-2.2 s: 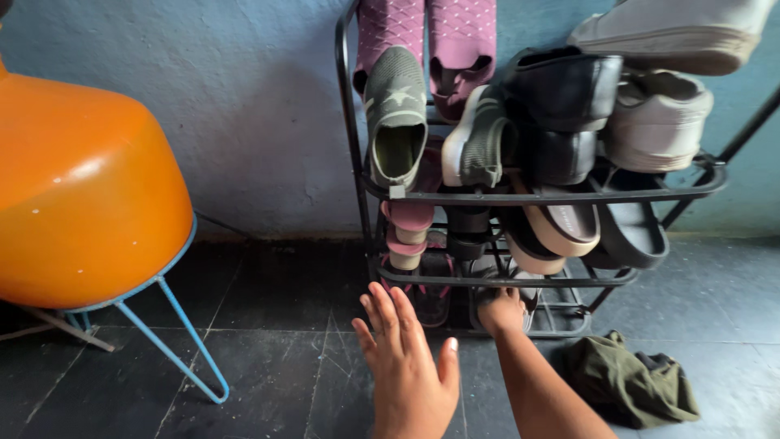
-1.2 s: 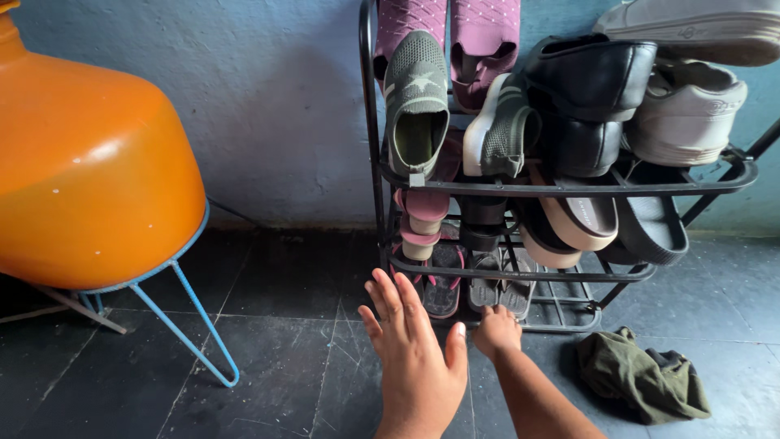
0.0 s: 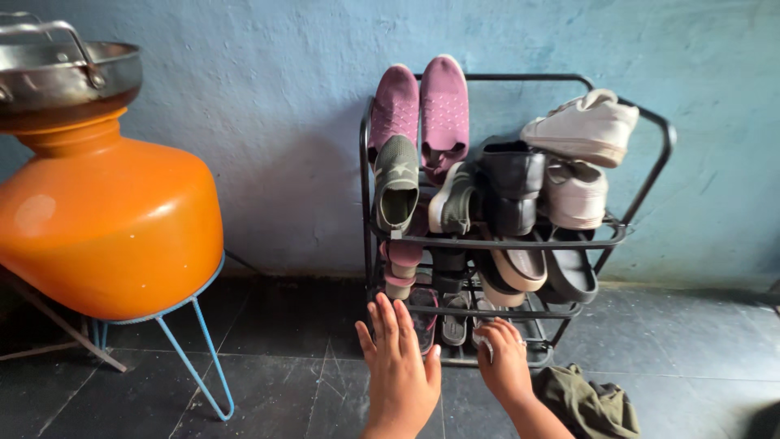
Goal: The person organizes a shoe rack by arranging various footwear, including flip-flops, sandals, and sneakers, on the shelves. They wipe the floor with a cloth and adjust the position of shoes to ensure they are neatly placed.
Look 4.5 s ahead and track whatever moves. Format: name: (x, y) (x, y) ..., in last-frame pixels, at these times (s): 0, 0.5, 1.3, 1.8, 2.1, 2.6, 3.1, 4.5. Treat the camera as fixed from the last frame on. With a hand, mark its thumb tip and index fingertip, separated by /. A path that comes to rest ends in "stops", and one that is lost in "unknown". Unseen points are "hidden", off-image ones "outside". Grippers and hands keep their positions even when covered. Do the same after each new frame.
left hand: (438, 348)/(396, 303) (457, 356)/(418, 298) (453, 365)/(429, 303) (415, 329)/(409, 264) (390, 350)/(382, 271) outside/(268, 363) outside/(94, 383) (491, 323)/(501, 261)
right hand: (483, 346)/(479, 331) (478, 327)/(480, 308) (483, 311)/(505, 270) (521, 304)/(559, 239) (535, 315)/(594, 243) (586, 393)/(679, 293) (485, 288)/(551, 198) (604, 360)/(646, 283)

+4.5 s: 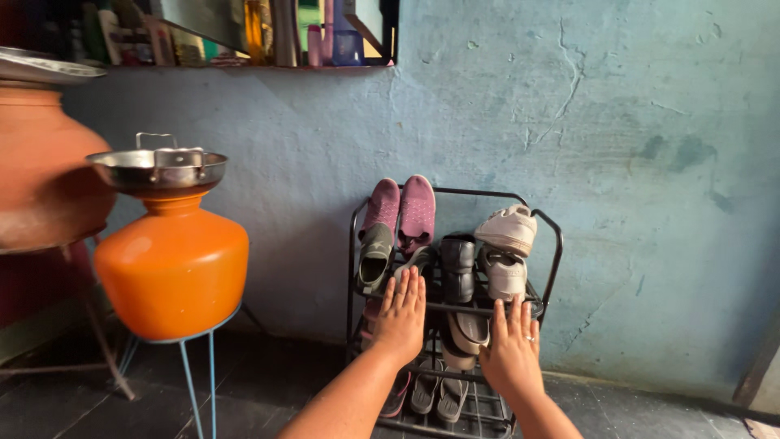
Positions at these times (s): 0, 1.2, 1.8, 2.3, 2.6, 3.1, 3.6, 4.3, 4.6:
olive green knit sneaker with star: (419, 262) (419, 262) (419, 262) (419, 262) (422, 253) (417, 253) (409, 252) stops
left hand: (413, 315)/(418, 275) (379, 308)/(387, 277) (385, 299)/(384, 275) (410, 286)/(425, 263) (412, 288)/(425, 269) (392, 289)/(396, 280) (397, 286)/(396, 283) (379, 283)/(381, 266) (378, 283)/(380, 283)
right hand: (483, 347)/(502, 296) (437, 328)/(453, 291) (434, 338)/(451, 289) stops

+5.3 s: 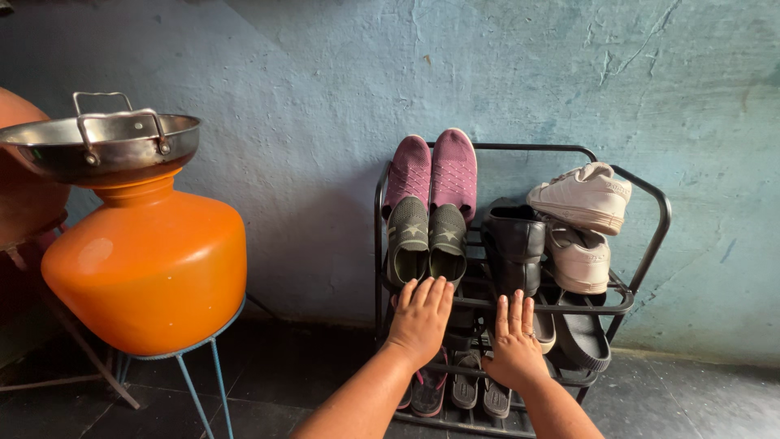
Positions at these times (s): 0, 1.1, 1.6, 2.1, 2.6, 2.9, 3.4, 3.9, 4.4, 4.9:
black strappy sandal with braided band: (463, 317) (463, 317) (463, 317) (463, 317) (463, 317) (463, 317) (463, 317) (454, 317) (457, 334) (462, 352)
left hand: (438, 311)/(447, 280) (437, 329)/(443, 289) (437, 330)/(442, 290) (418, 355)/(424, 313) (376, 357)/(353, 313) (374, 365)/(344, 322) (397, 377)/(367, 335) (400, 384)/(368, 342) (399, 389)/(371, 345) (397, 389)/(370, 348)
right hand: (483, 361)/(507, 296) (484, 359)/(507, 295) (485, 358)/(507, 295) (487, 359)/(508, 294) (468, 373)/(491, 318) (442, 387)/(464, 352) (462, 320)/(488, 319) (463, 311)/(471, 322) (471, 345)/(476, 351) (476, 387)/(474, 387)

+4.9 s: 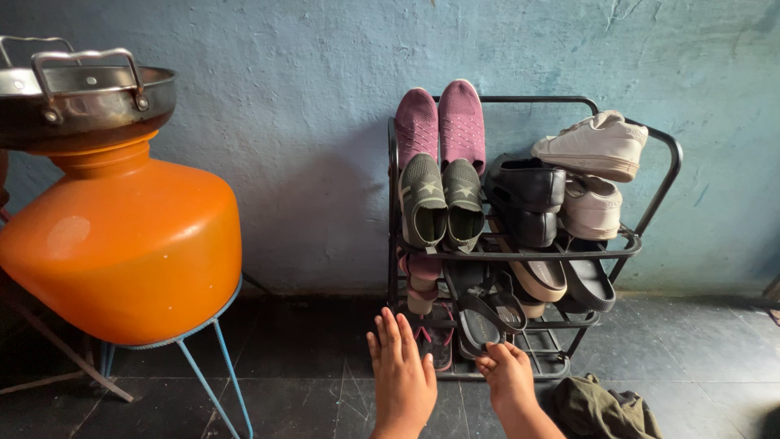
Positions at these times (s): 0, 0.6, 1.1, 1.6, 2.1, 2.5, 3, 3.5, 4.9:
black strappy sandal with braided band: (480, 312) (506, 327) (523, 329) (568, 192) (520, 143) (506, 149) stops
black strappy sandal with braided band: (467, 292) (467, 292) (467, 292) (467, 292) (467, 292) (467, 292) (467, 292) (467, 292) (484, 310)
right hand: (493, 344)/(490, 345) (575, 365)/(571, 357) (615, 359)/(605, 349) (612, 245)/(622, 226) (528, 166)/(550, 159) (497, 169)/(517, 169) (491, 278)/(493, 272) (472, 307)/(502, 281) (498, 322)/(493, 329)

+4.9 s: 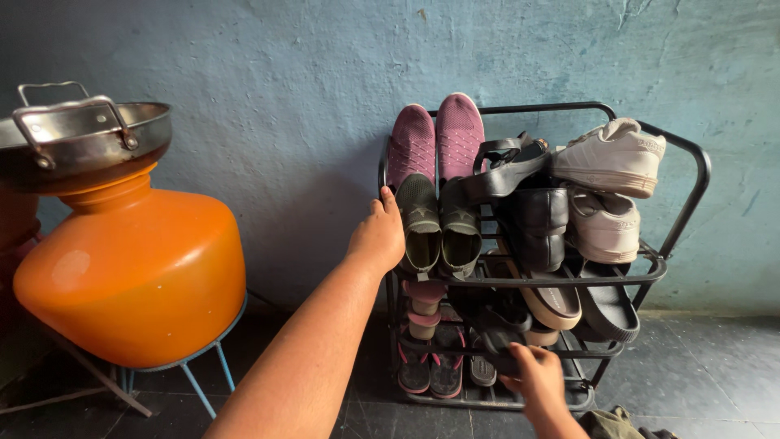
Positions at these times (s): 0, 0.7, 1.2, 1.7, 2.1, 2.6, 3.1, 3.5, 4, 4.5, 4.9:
black strappy sandal with braided band: (497, 332) (601, 298) (593, 144) (567, 149) (561, 145) stops
black slide with beige sole: (537, 329) (537, 329) (537, 329) (537, 329) (537, 329) (537, 329) (527, 313) (520, 310) (518, 310) (503, 308) (470, 303)
left hand: (388, 229)/(380, 187) (392, 240)/(382, 188) (392, 250)/(385, 192) (395, 251)/(387, 194) (399, 268)/(378, 202) (408, 266)/(375, 214) (419, 274)/(375, 218) stops
right hand: (515, 344)/(510, 351) (720, 315)/(705, 316) (613, 170)/(612, 164) (594, 157)/(597, 179) (533, 283)/(557, 267) (538, 332)/(551, 306) (557, 325)/(552, 331) (540, 316)/(547, 328) (539, 317)/(547, 328) (525, 324)/(526, 332) (488, 318)/(488, 327)

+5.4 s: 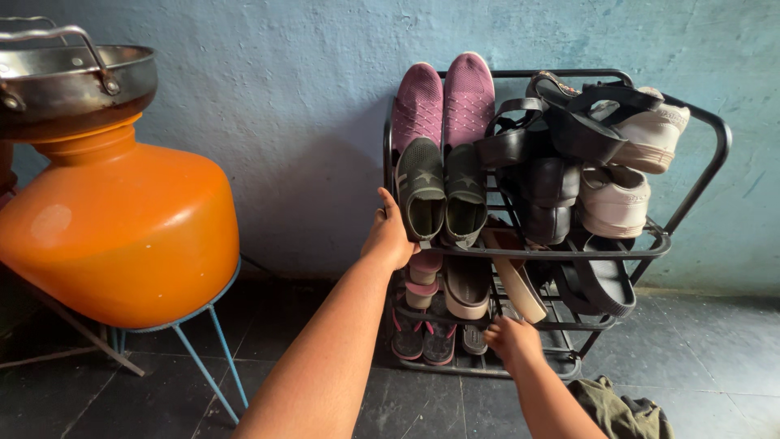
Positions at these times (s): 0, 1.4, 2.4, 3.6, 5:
black slide with beige sole: (516, 280) (491, 275) (475, 273) (464, 269) (464, 274)
right hand: (502, 314)/(500, 320) (490, 291)/(506, 280) (474, 284)/(499, 262) (456, 269)/(489, 264) (478, 276)/(501, 246)

